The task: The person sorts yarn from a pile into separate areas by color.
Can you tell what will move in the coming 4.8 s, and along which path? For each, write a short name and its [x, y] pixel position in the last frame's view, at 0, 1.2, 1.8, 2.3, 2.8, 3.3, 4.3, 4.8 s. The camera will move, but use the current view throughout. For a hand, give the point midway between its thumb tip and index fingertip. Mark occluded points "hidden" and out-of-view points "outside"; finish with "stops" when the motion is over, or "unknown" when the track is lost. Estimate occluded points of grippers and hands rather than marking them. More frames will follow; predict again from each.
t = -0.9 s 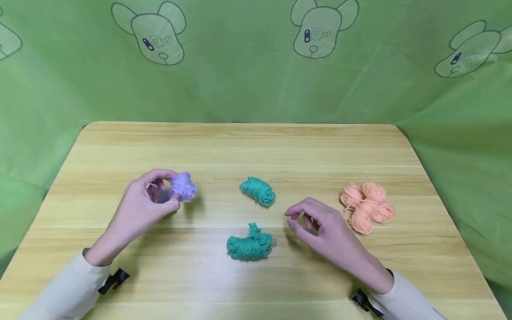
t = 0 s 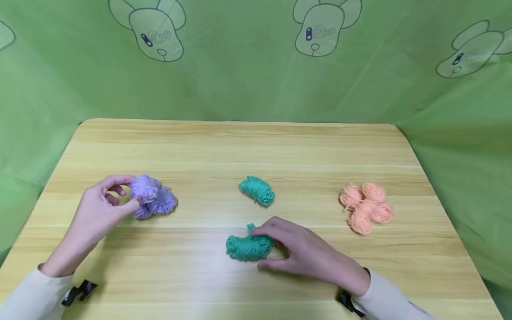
larger teal yarn bundle: [249, 247] [250, 249] [247, 248] [249, 230] [259, 194] [257, 168] [254, 146] [252, 144]
smaller teal yarn bundle: [257, 190] [257, 190] [257, 190] [257, 190] [257, 190] [257, 190] [257, 194] [253, 200]
left hand: [153, 191] [155, 190] [155, 179] [186, 181] [225, 190] [246, 187] [267, 191] [260, 198]
right hand: [268, 249] [272, 246] [271, 243] [275, 229] [284, 198] [282, 170] [276, 143] [275, 141]

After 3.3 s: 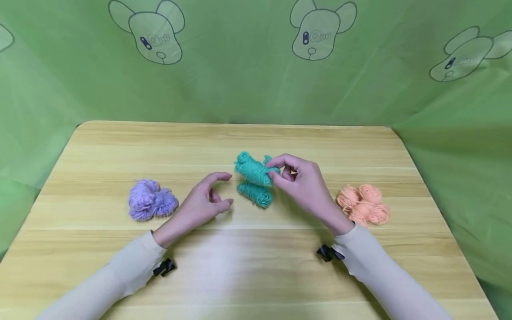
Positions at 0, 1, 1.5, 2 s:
larger teal yarn bundle: [255, 170] [252, 148] stops
smaller teal yarn bundle: [255, 194] [255, 196] [251, 201] [246, 187]
left hand: [245, 189] [265, 192] [258, 200] [252, 185]
right hand: [280, 172] [274, 145] [273, 143] [287, 142]

